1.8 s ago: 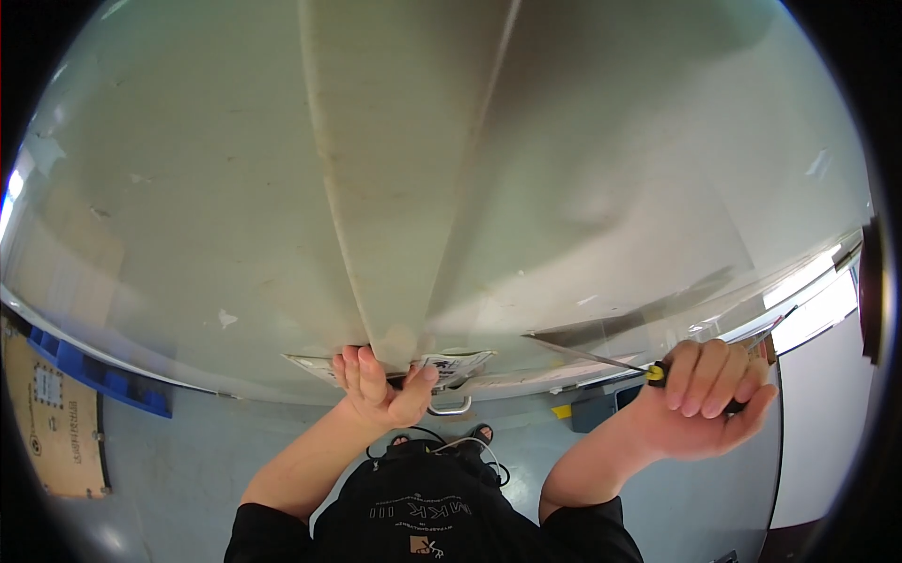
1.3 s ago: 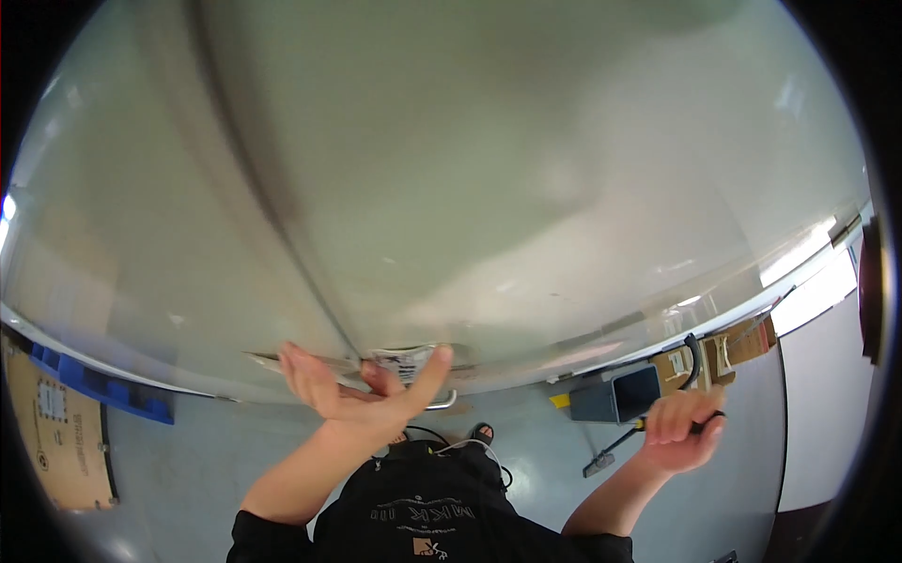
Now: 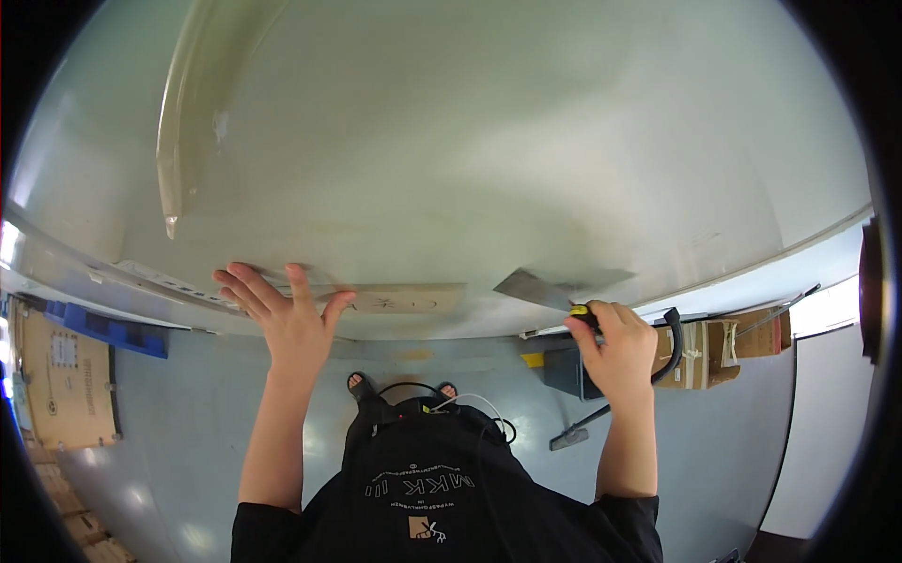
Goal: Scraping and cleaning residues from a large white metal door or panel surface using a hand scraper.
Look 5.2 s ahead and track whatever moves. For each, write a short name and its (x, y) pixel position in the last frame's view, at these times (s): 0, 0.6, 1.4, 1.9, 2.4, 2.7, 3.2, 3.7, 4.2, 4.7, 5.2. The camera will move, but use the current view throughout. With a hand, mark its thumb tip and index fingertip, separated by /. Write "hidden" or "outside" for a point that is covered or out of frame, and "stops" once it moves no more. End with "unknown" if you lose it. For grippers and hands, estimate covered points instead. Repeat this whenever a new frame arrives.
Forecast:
metal scraper with black and yellow handle: (572, 308) (580, 326) (590, 318) (584, 324) (619, 337) (603, 308) (585, 313) (569, 300) (564, 302) (560, 301) (555, 301)
right hand: (567, 321)/(592, 316) (576, 336)/(606, 332) (591, 335)/(619, 330) (585, 343)/(612, 331) (630, 380)/(668, 352) (647, 354)/(675, 307) (638, 367)/(660, 324) (618, 353)/(644, 316) (610, 352)/(641, 318) (613, 349)/(638, 315) (597, 356)/(627, 318)

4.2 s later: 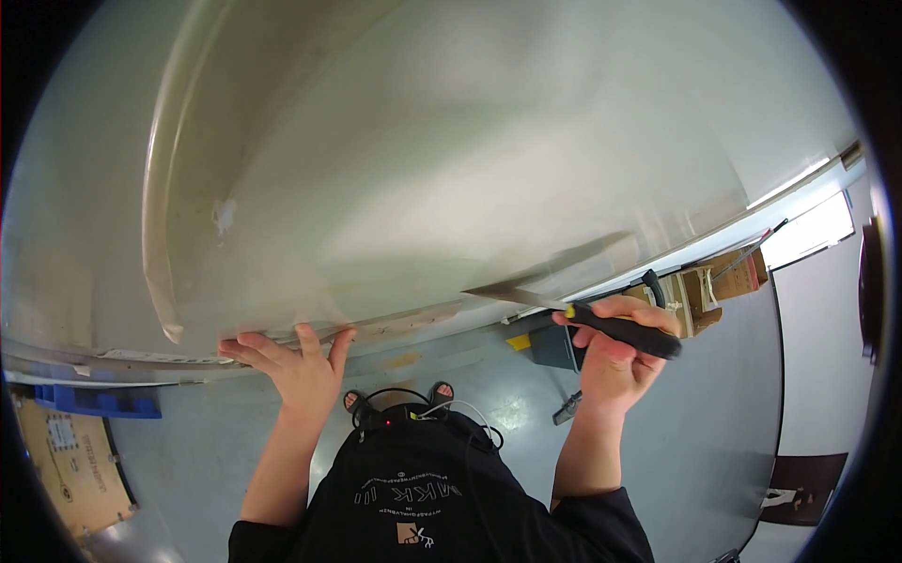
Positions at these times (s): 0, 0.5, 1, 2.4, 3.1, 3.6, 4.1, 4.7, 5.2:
metal scraper with black and yellow handle: (569, 311) (564, 310) (562, 312) (573, 316) (571, 312) (589, 310) (590, 309) (569, 312) (569, 310)
right hand: (620, 352)/(640, 313) (622, 347)/(637, 309) (610, 358)/(629, 315) (619, 374)/(641, 322) (628, 350)/(642, 313) (640, 355)/(647, 315) (642, 353)/(647, 314) (630, 355)/(634, 312) (629, 357)/(638, 314)

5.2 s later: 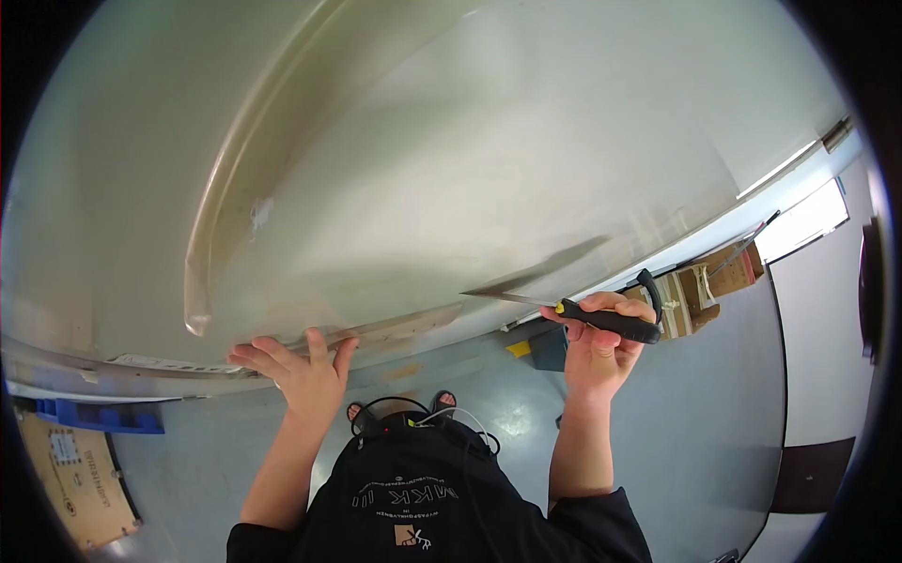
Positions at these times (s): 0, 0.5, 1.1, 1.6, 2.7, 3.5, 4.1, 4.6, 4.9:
metal scraper with black and yellow handle: (560, 307) (577, 306) (551, 308) (552, 309) (552, 306) (623, 350) (610, 337) (585, 318) (553, 303)
right hand: (619, 347)/(626, 307) (627, 346)/(639, 309) (611, 347)/(623, 307) (605, 349)/(619, 309) (612, 345)/(623, 301) (661, 377)/(666, 349) (648, 359)/(651, 333) (630, 344)/(635, 314) (607, 328)/(611, 290)

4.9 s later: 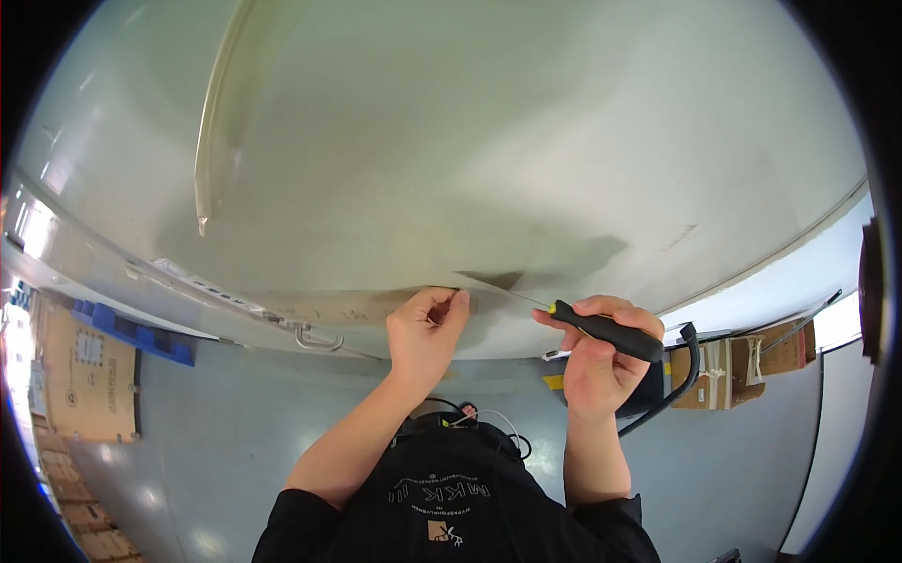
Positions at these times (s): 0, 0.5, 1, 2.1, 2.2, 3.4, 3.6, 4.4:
metal scraper with black and yellow handle: (552, 308) (543, 304) (527, 309) (561, 335) (566, 337) (586, 368) (525, 377) (528, 337)
left hand: (464, 297)/(461, 302) (424, 335)/(424, 323) (266, 288)/(206, 269) stops
right hand: (604, 349)/(619, 310) (577, 342)/(610, 317) (574, 366)/(613, 327) (599, 362)/(609, 353) (602, 363)/(611, 355) (631, 395)/(619, 382) (524, 426)/(525, 388) (524, 351)/(533, 354)

